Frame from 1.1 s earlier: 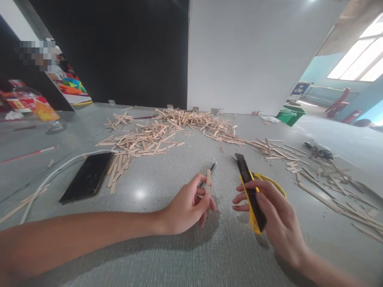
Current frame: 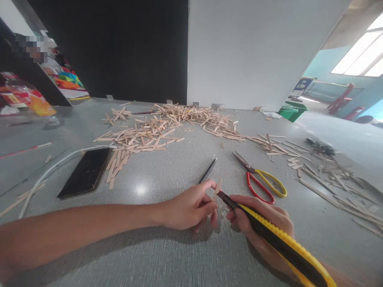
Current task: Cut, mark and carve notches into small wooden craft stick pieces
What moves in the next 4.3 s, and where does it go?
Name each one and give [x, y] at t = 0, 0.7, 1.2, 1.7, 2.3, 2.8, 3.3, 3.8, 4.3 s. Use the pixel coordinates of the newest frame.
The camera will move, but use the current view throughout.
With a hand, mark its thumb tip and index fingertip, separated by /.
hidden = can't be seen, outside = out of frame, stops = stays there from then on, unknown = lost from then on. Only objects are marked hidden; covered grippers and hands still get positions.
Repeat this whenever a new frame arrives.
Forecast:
yellow and black utility knife: [272, 235] [270, 238] [270, 242] [263, 237] [272, 230] [259, 230] [257, 234] [258, 234] [257, 238]
notched wooden craft stick: [216, 193] [214, 194] [214, 195] [214, 191] [220, 202] [224, 211] [224, 212] [224, 209] [224, 214]
left hand: [226, 202]/[220, 200] [222, 206]/[217, 204] [222, 204]/[216, 204] [223, 196]/[220, 198] [223, 204]/[223, 201] [218, 205]/[222, 212] [220, 214]/[220, 217] [219, 213]/[218, 216] [212, 215]/[216, 223]
right hand: [235, 211]/[231, 203] [234, 214]/[227, 206] [230, 214]/[227, 211] [230, 216]/[222, 208] [244, 203]/[240, 187] [236, 202]/[229, 196] [234, 203]/[227, 196] [235, 203]/[228, 196] [233, 208]/[225, 204]

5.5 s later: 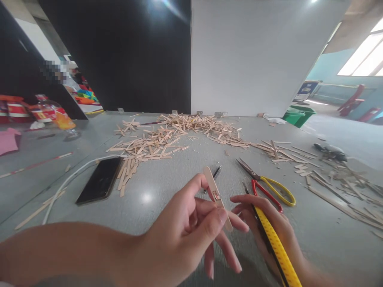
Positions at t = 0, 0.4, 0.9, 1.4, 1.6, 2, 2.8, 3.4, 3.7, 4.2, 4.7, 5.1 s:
yellow and black utility knife: [273, 241] [270, 238] [280, 237] [287, 246] [285, 249] [278, 252] [273, 250] [277, 250] [280, 252] [263, 253] [286, 243] [276, 241]
notched wooden craft stick: [217, 198] [211, 196] [216, 189] [214, 192] [217, 198] [220, 200] [222, 203] [221, 203] [221, 203] [221, 203] [228, 208] [229, 215]
left hand: [231, 204]/[215, 206] [224, 198]/[210, 204] [215, 192]/[215, 212] [221, 198]/[225, 199] [224, 198]/[225, 208] [227, 206]/[227, 207] [229, 217]/[229, 215] [227, 219]/[226, 214] [231, 226]/[228, 211] [229, 214]/[226, 210] [231, 210]/[234, 219] [230, 215]/[234, 223]
right hand: [243, 211]/[236, 200] [243, 209]/[235, 203] [248, 210]/[242, 199] [248, 219]/[240, 206] [245, 221]/[234, 208] [242, 228]/[232, 210] [237, 228]/[234, 217] [237, 221]/[235, 219] [235, 218]/[233, 219] [230, 228]/[225, 221] [251, 207]/[244, 193] [243, 206]/[238, 203]

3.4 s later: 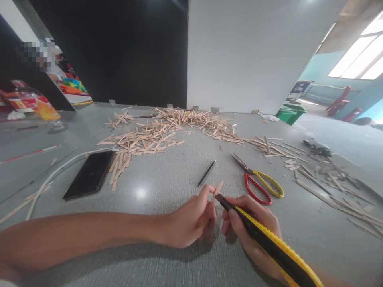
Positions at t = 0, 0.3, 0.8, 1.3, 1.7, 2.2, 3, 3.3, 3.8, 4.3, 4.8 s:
yellow and black utility knife: [266, 238] [269, 238] [252, 241] [274, 230] [265, 229] [264, 229] [259, 232] [259, 232] [262, 231] [260, 232] [256, 232]
notched wooden craft stick: [214, 195] [214, 195] [215, 195] [221, 200] [222, 207] [223, 208] [221, 211] stops
left hand: [220, 210]/[219, 206] [224, 216]/[221, 203] [222, 205]/[220, 202] [224, 202]/[227, 210] [223, 206]/[226, 214] [218, 210]/[222, 214] [212, 210]/[218, 218] [206, 216]/[216, 219] [218, 210]/[222, 215] [211, 214]/[214, 215] [206, 207]/[213, 211]
right hand: [229, 212]/[228, 210] [227, 209]/[226, 210] [222, 219]/[218, 212] [243, 198]/[237, 186] [235, 198]/[230, 195] [233, 200]/[231, 200] [230, 204]/[227, 205] [230, 205]/[226, 206] [229, 201]/[228, 199] [229, 204]/[226, 203] [228, 205]/[226, 205]

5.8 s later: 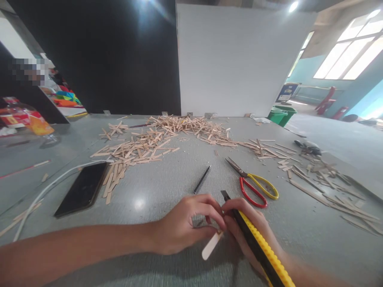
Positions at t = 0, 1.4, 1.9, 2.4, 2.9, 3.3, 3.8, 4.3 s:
yellow and black utility knife: [256, 239] [256, 230] [257, 229] [260, 231] [248, 238] [250, 239] [250, 240] [259, 238]
notched wooden craft stick: [218, 235] [212, 193] [203, 201] [207, 214] [214, 216] [209, 196] [210, 188] [215, 216]
left hand: [223, 233]/[228, 235] [195, 196]/[211, 197] [184, 180]/[176, 189] [200, 189]/[206, 190] [217, 224]/[219, 199] [214, 201]/[216, 207] [204, 202]/[213, 181] [207, 207]/[213, 215]
right hand: [224, 216]/[223, 216] [221, 205]/[220, 206] [221, 205]/[219, 206] [224, 208]/[221, 211] [217, 227]/[222, 229] [219, 226]/[220, 227] [220, 221]/[219, 227] [231, 214]/[229, 208]

